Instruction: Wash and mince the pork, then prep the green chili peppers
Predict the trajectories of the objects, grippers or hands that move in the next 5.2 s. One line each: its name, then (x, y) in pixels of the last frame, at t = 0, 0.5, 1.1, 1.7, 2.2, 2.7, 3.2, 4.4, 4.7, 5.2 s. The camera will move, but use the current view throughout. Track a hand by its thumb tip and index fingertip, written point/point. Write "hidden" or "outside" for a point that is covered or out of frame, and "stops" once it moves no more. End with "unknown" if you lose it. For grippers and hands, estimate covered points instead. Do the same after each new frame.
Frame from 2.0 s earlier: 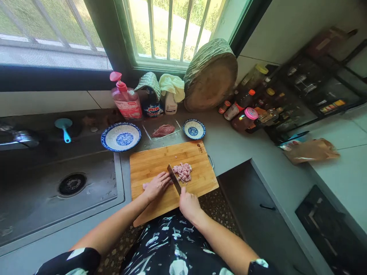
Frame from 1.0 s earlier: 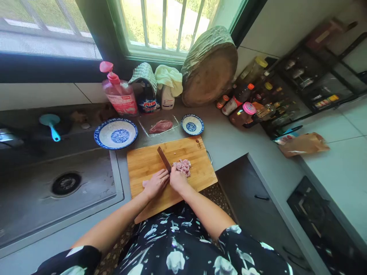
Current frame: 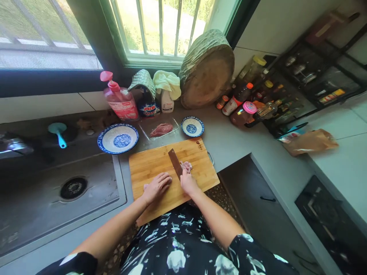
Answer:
cleaver: (175, 163) (172, 176) (167, 167) (162, 165) (170, 177) (177, 165) (169, 171) (166, 169) (173, 180) (166, 168)
chunk of raw pork: (157, 185) (163, 182) stops
right hand: (181, 177)/(182, 173) (182, 190)/(182, 186) (176, 180)/(178, 176) (173, 179)/(174, 175) (180, 191)/(180, 185) (182, 177)/(185, 171) (177, 184)/(178, 179) (176, 182)/(178, 177) (182, 193)/(181, 187) (176, 181)/(177, 177)

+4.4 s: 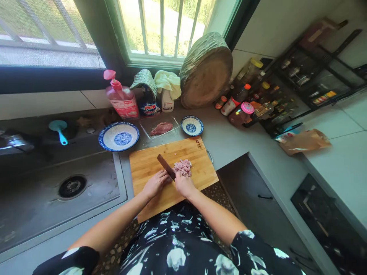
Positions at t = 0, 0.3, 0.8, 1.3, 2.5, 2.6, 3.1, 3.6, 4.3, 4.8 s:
cleaver: (166, 167) (173, 177) (166, 166) (159, 163) (164, 170) (170, 177) (172, 164) (177, 163) (167, 168) (168, 168)
right hand: (176, 179)/(178, 174) (182, 189)/(182, 185) (176, 178)/(178, 174) (172, 178)/(171, 175) (177, 183)/(177, 179) (180, 187)/(180, 183) (179, 174)/(181, 171) (184, 172)/(183, 171) (177, 181)/(178, 178) (177, 182)/(178, 179)

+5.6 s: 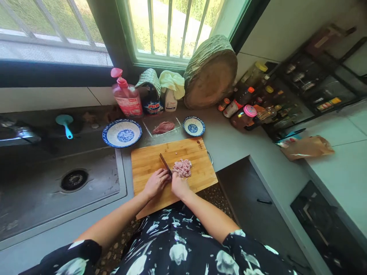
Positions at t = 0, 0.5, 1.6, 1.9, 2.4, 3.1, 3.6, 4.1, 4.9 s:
cleaver: (166, 164) (170, 169) (169, 169) (176, 165) (172, 179) (175, 165) (173, 165) (176, 165) (167, 165)
right hand: (175, 182)/(175, 176) (177, 184)/(178, 179) (175, 185)/(176, 180) (180, 179)/(182, 175) (178, 191)/(179, 187) (182, 178)/(184, 173) (179, 178)/(181, 174) (183, 178)/(185, 173) (179, 178)/(179, 175)

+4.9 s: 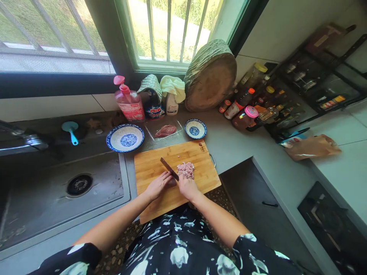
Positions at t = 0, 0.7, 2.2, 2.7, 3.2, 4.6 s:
left hand: (167, 182)/(173, 177) (166, 183)/(174, 179) (161, 185)/(170, 180) (161, 185)/(170, 181) (161, 186)/(170, 182) (161, 186)/(168, 184)
right hand: (182, 182)/(182, 179) (182, 182)/(182, 177) (180, 183)/(180, 178) (174, 175)/(175, 171) (177, 183)/(176, 180) (181, 179)/(182, 175)

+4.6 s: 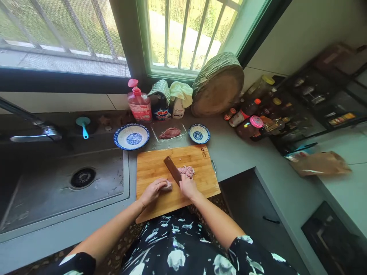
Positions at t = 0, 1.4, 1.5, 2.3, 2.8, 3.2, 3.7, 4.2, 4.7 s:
cleaver: (173, 170) (168, 169) (167, 169) (175, 182) (176, 168) (176, 170) (176, 170) (175, 178) (172, 170)
left hand: (161, 187)/(168, 185) (161, 188)/(171, 184) (161, 188)/(171, 184) (161, 188)/(170, 184) (165, 188)/(172, 180) (160, 187)/(162, 183) (168, 192)/(174, 187) stops

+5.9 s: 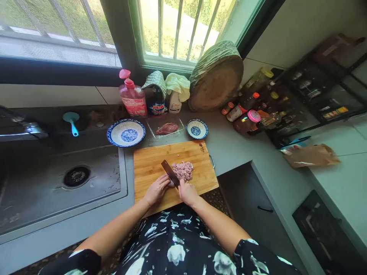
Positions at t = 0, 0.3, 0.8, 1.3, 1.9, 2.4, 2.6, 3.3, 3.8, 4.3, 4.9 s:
cleaver: (170, 173) (163, 166) (164, 169) (158, 166) (174, 166) (168, 169) (174, 178) (163, 168) (172, 169) (173, 180) (169, 176)
right hand: (180, 188)/(181, 185) (174, 181)/(175, 178) (175, 183)/(176, 176) (173, 180)/(172, 177) (182, 178)/(183, 174) (179, 184)/(179, 180) (184, 189)/(185, 185) (175, 183)/(175, 179) (180, 182)/(182, 178) (181, 192)/(182, 188) (178, 189)/(178, 184)

